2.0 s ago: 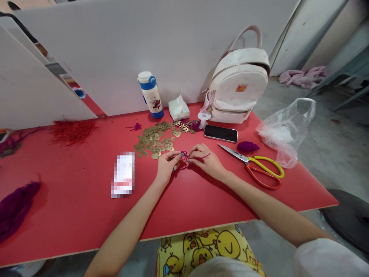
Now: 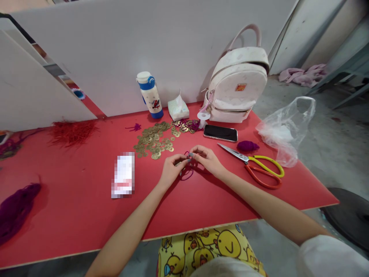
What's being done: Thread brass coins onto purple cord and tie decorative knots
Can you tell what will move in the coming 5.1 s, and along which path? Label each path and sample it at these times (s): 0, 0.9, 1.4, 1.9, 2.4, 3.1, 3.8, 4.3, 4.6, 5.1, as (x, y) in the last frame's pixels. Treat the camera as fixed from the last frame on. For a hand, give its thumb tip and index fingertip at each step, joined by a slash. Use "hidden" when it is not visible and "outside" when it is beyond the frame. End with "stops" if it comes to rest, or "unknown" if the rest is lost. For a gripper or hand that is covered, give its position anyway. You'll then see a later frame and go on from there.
purple cord with brass coin: (187, 163) (183, 161) (181, 158) (179, 157) (177, 155) (182, 159) (184, 163) (190, 163) (190, 162) (189, 160)
left hand: (189, 161)/(189, 161) (182, 153)/(179, 156) (177, 151)/(172, 153) (176, 150)/(170, 152) (173, 149)/(169, 151) (180, 152)/(177, 151) (182, 153)/(184, 150) (189, 163)/(190, 160) (188, 160)/(190, 161) (186, 155)/(185, 161)
right hand: (190, 154)/(191, 155) (186, 162)/(186, 167) (188, 160)/(184, 161) (191, 164)/(179, 160) (191, 164)/(179, 161) (190, 158)/(184, 158) (188, 162)/(188, 162) (191, 156)/(191, 157) (192, 154)/(190, 156) (193, 153)/(190, 156)

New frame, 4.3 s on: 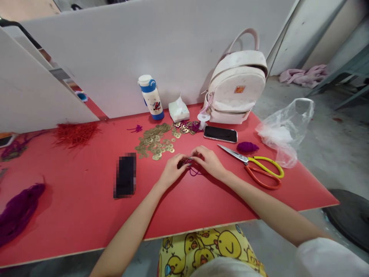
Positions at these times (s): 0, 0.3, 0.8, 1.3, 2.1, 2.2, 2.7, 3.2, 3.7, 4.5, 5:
left hand: (190, 164)/(191, 161) (188, 160)/(190, 161) (187, 155)/(186, 162) (185, 156)/(184, 162) (186, 157)/(184, 162) (185, 156)/(182, 161) (184, 157)/(182, 162) (185, 156)/(183, 161) (187, 160)/(186, 163) (183, 158)/(183, 160) (187, 160)/(185, 162)
right hand: (191, 157)/(191, 158) (192, 155)/(191, 157) (193, 154)/(190, 156) (191, 158)/(189, 158) (191, 159)/(190, 159) (191, 161)/(190, 161) (189, 162)/(192, 165) (187, 164)/(187, 160) (190, 160)/(188, 163) (186, 166)/(188, 173) (194, 154)/(194, 153)

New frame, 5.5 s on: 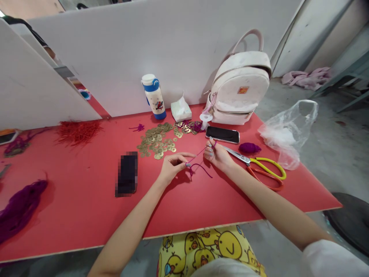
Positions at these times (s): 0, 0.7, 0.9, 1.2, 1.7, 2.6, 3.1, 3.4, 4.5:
purple cord with brass coin: (192, 165) (185, 159) (186, 159) (191, 161) (192, 160) (192, 160) (191, 161) (191, 161) (194, 162)
left hand: (191, 163)/(188, 167) (182, 154)/(181, 157) (183, 156)/(183, 159) (187, 160)/(188, 162) (188, 160)/(191, 160) (188, 158)/(188, 158) (189, 159)/(191, 161) stops
right hand: (208, 136)/(210, 146) (185, 169)/(183, 162) (185, 168)/(186, 170) (193, 157)/(191, 161) (196, 151)/(194, 157) (197, 151)/(193, 154) (192, 157)/(190, 157) (192, 158)/(192, 158) (197, 156)/(197, 156)

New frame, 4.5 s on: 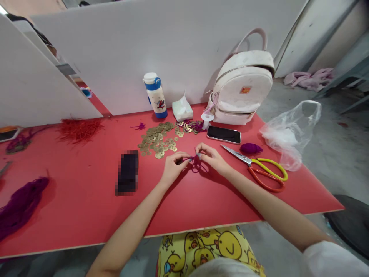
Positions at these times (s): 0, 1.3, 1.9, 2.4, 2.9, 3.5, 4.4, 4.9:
right hand: (198, 155)/(198, 155) (190, 162)/(190, 167) (190, 167)/(187, 170) (190, 162)/(186, 151) (190, 160)/(190, 158) (193, 158)/(192, 160) (204, 143)/(205, 152) (193, 154)/(193, 157)

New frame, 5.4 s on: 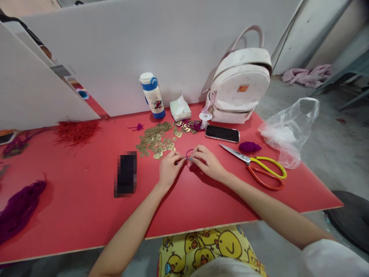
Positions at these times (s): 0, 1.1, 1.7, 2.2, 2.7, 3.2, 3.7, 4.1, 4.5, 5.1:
purple cord with brass coin: (189, 157) (193, 163) (189, 156) (184, 156) (185, 161) (192, 161) stops
left hand: (187, 158)/(187, 161) (190, 161)/(191, 163) (183, 154)/(183, 155) (179, 152)/(179, 154) (183, 156)/(184, 158) (187, 159)/(190, 159) stops
right hand: (191, 158)/(191, 164) (196, 150)/(201, 160) (209, 136)/(204, 145) (187, 167)/(181, 159) (186, 165)/(190, 174) (198, 148)/(201, 157) (197, 150)/(197, 158) (194, 154)/(192, 155) (193, 157)/(191, 157) (193, 155)/(195, 158)

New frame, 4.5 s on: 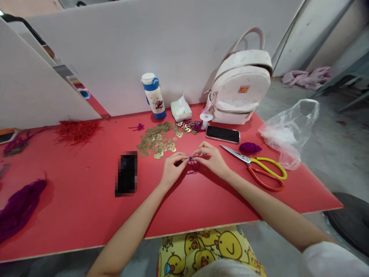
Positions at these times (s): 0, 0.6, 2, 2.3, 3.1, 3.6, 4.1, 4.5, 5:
left hand: (189, 159)/(191, 161) (188, 161)/(192, 160) (187, 157)/(186, 155) (187, 157)/(186, 155) (193, 163)/(188, 159) (193, 164)/(189, 161) (194, 163)/(193, 160) (189, 157)/(188, 158) (187, 156)/(187, 159)
right hand: (193, 157)/(191, 157) (194, 155)/(195, 158) (190, 164)/(190, 168) (193, 160)/(192, 164) (198, 148)/(197, 156) (205, 143)/(203, 151) (206, 140)/(204, 145) (200, 146)/(204, 146) (190, 161)/(188, 165)

